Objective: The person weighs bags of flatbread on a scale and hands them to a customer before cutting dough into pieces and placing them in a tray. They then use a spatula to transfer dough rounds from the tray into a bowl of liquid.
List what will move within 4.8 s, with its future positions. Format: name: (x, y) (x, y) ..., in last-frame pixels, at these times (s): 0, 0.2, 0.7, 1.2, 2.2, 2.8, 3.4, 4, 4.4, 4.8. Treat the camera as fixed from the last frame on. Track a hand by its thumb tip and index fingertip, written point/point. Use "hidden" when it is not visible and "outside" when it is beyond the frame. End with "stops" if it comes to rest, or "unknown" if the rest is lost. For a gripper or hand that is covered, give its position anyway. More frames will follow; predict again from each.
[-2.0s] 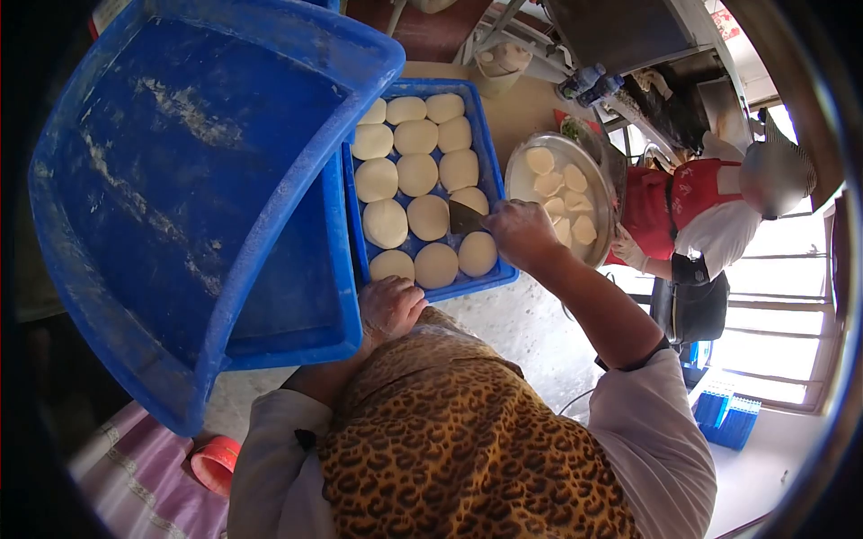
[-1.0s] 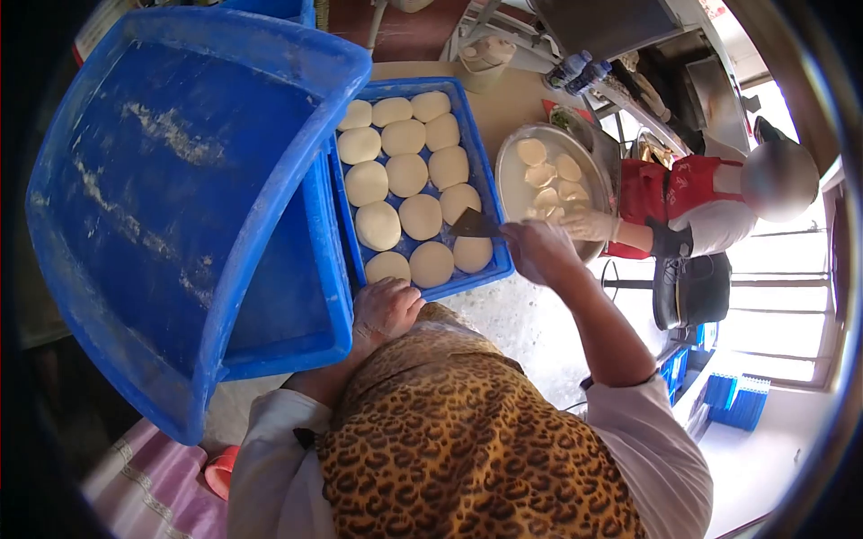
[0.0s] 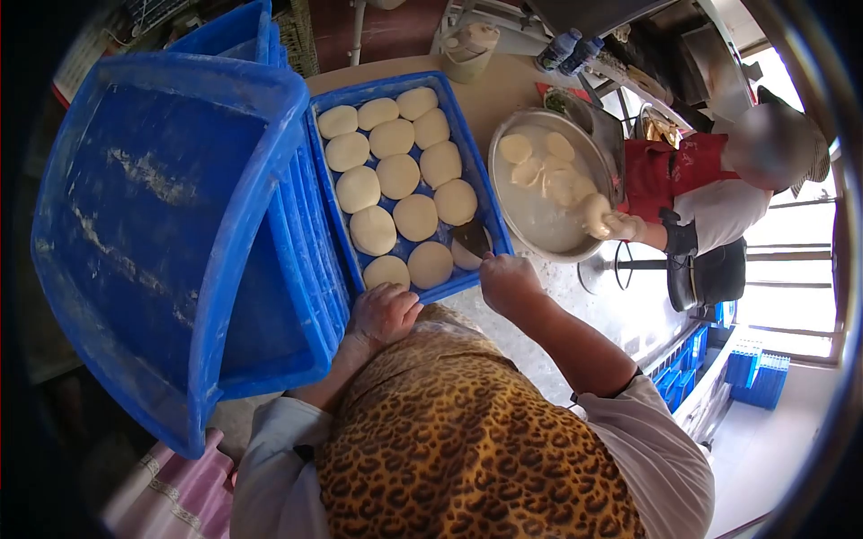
metal spatula: (473, 240) (466, 218) (550, 212) (486, 200) (546, 189) (523, 235) (466, 254) (579, 215) (574, 194) (501, 221)
white dough round: (456, 202) (456, 197) (554, 194) hidden hidden hidden hidden hidden hidden hidden
white dough round: (465, 253) (465, 253) (465, 253) (465, 253) (511, 209) hidden hidden hidden hidden hidden
white dough round: (430, 264) (430, 264) (430, 264) (430, 264) (430, 264) (430, 264) (430, 264) (568, 203) (567, 193) hidden
white dough round: (386, 274) (386, 274) (386, 274) (386, 274) (386, 274) (386, 274) (386, 274) (546, 191) (560, 189) hidden
left hand: (418, 306)/(412, 300) (419, 307)/(414, 301) (420, 307)/(415, 301) (425, 309)/(413, 299) (429, 306)/(414, 299) (419, 311)/(412, 301) (391, 318)/(392, 313) (391, 318)/(391, 314) (396, 319)/(392, 314) (420, 303)/(409, 302)
right hand: (489, 273)/(490, 275) (478, 253)/(480, 250) (555, 251)/(553, 241) (534, 207)/(528, 206) (581, 184)/(568, 182) (560, 259)/(553, 251) (496, 253)/(493, 248) (592, 233)/(584, 215) (597, 223)/(595, 210) (542, 256)/(535, 242)

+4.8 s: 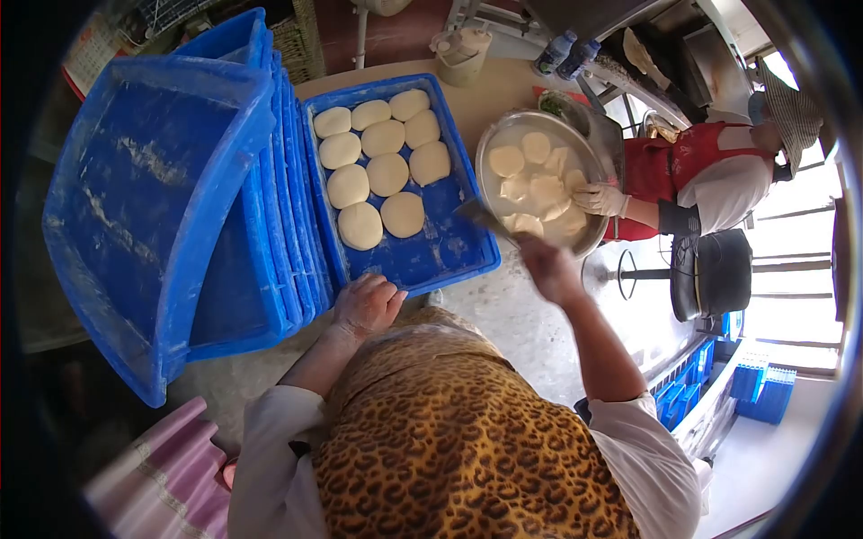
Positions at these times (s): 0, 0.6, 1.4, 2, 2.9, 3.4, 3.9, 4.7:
metal spatula: (483, 217) (412, 240) (559, 220) (556, 234) hidden hidden hidden (365, 241)
white dough round: (402, 214) (402, 212) (542, 210) hidden hidden hidden hidden hidden
left hand: (400, 296)/(390, 295) (396, 298)/(384, 302) (400, 296)/(390, 299) (400, 297)/(386, 302) (396, 298)/(384, 302) (395, 297)/(383, 301) (397, 299)/(384, 302) (359, 322)/(368, 307)
right hand: (524, 253)/(517, 239) (431, 272)/(432, 267) (583, 245)/(582, 244) (583, 243)/(584, 244) (390, 199)/(392, 197) (360, 204)/(356, 203) (402, 217)/(402, 213) (377, 279)/(378, 269)

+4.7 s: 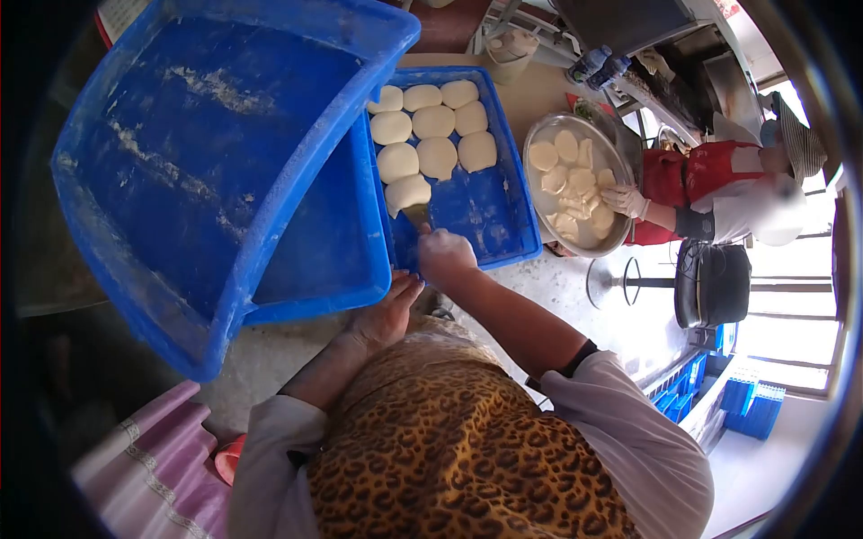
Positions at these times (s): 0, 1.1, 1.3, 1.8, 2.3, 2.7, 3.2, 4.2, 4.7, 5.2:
metal spatula: (419, 217) (566, 168) (522, 156) (492, 125) (497, 132) (502, 138) (508, 146) (492, 184) (534, 180) (593, 175)
white dough round: (407, 194) (547, 148) stops
white dough round: (477, 151) (477, 151) (477, 151) (477, 151) (477, 151) (477, 151) (477, 151) (477, 151) (521, 150) (580, 173)
left hand: (408, 298)/(419, 284) (453, 264)/(440, 264) (453, 259)/(439, 265) stops
right hand: (429, 256)/(429, 246) (587, 206)/(578, 199) (558, 176)/(552, 173) (511, 120)/(511, 118) (494, 117)/(485, 116) (505, 120)/(503, 119) (532, 151)/(530, 151) (506, 220)/(503, 213) (543, 220)/(548, 197) (599, 209)/(589, 203)

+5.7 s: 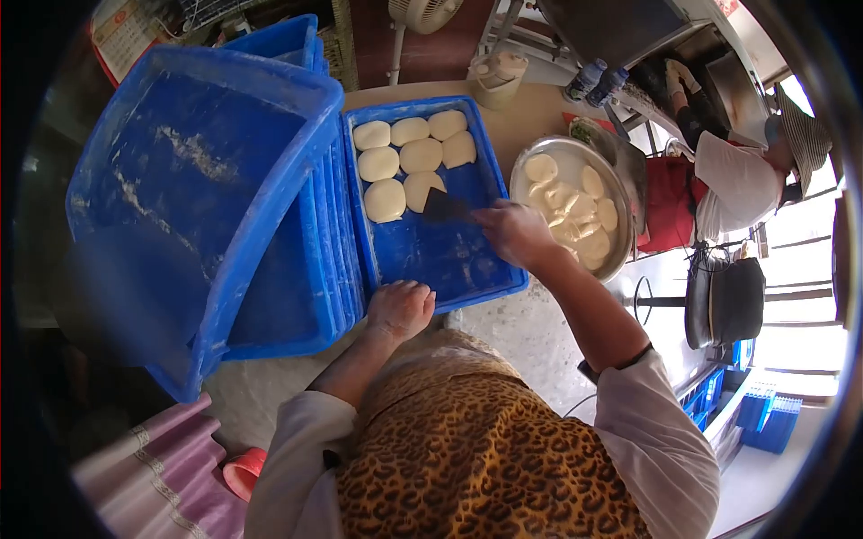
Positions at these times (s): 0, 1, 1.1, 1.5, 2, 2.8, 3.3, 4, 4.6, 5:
metal spatula: (446, 209) (405, 211) (419, 248) (562, 237) (522, 172) (434, 173) (378, 176) (399, 242) (456, 223) (571, 244)
white dough round: (384, 201) (384, 201) (384, 201) (384, 201) (384, 201) (384, 201) (384, 201) (384, 201) (438, 194) (572, 228)
left hand: (431, 296)/(421, 301) (429, 294)/(419, 299) (430, 294)/(419, 300) (432, 294)/(420, 301) (430, 294)/(420, 298) (428, 292)/(417, 298) (429, 294)/(419, 299) (426, 302)/(419, 305) (425, 317)/(415, 317) (425, 316)/(416, 315)
right hand: (491, 230)/(479, 214) (436, 200)/(427, 194) (449, 232)/(440, 229) (586, 242)/(583, 240) (539, 177)/(538, 175) (398, 164)/(392, 159) (408, 175)/(407, 174) (425, 278)/(426, 273) (469, 266)/(473, 239) (578, 268)/(568, 265)

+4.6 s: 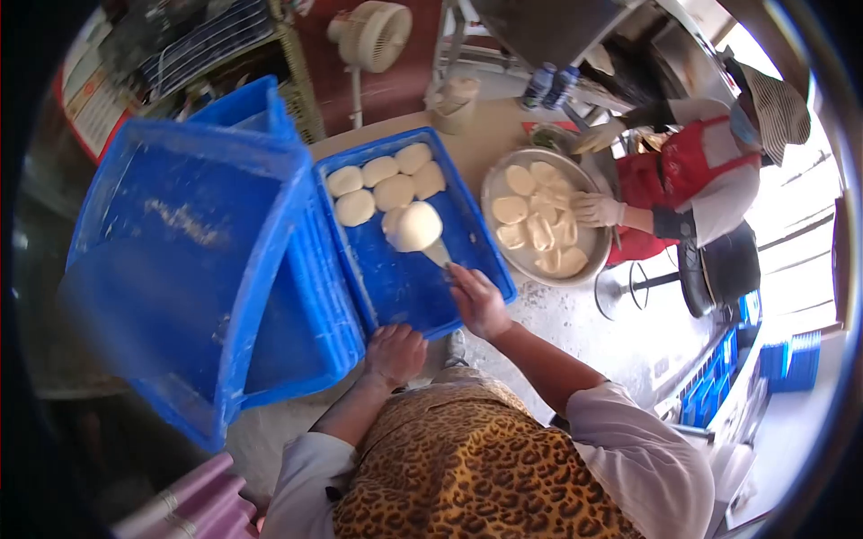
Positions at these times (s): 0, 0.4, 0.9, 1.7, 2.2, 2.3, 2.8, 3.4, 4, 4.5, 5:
metal spatula: (436, 251) (549, 248) (506, 260) hidden hidden hidden (463, 236) (414, 255) (528, 239) (527, 213) (537, 229)
white dough round: (414, 226) (547, 233) hidden hidden hidden hidden hidden hidden hidden hidden hidden
white dough round: (392, 222) (392, 222) (392, 222) (392, 222) (392, 222) (392, 222) (392, 222) (400, 226) (514, 211) (506, 216) (506, 216)
left hand: (424, 344)/(415, 345) (424, 342)/(415, 343) (434, 330)/(418, 338) stops
right hand: (456, 288)/(454, 263) (561, 268)/(550, 268) (516, 271)/(513, 262) (427, 192)/(427, 195) (390, 200)/(387, 193) (397, 199)/(394, 193) (457, 223)/(456, 218) (427, 287)/(427, 284) (533, 272)/(533, 257) (555, 245)/(546, 240) (562, 232)/(558, 229)

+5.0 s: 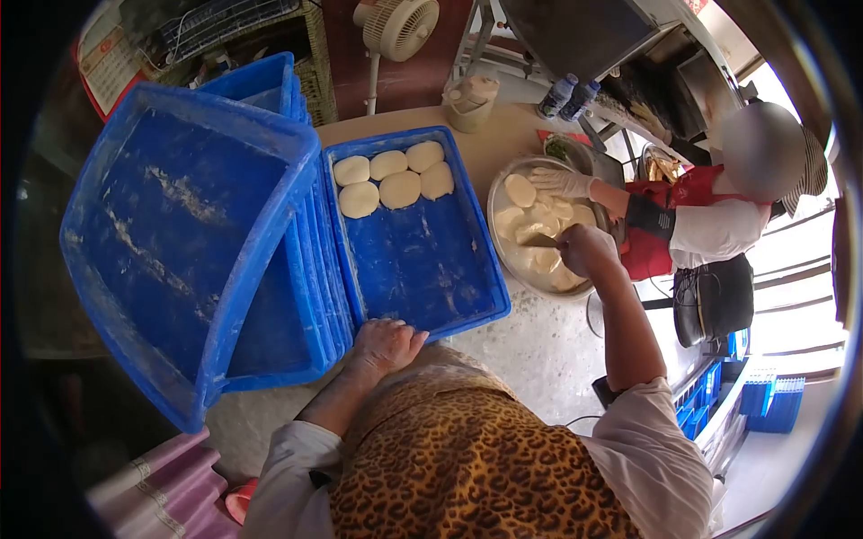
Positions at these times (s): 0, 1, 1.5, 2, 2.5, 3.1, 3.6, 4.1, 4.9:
metal spatula: (541, 241) (429, 182) (428, 233) (433, 207) (447, 206) (438, 183) (431, 165) (438, 155) hidden
right hand: (565, 248)/(561, 245) (455, 176)/(448, 176) (450, 213)/(448, 211) (466, 207)/(463, 206) (477, 222)/(472, 220) (460, 157)/(457, 154) (468, 157)/(464, 154) (455, 142)/(459, 140) (454, 149)/(451, 149)

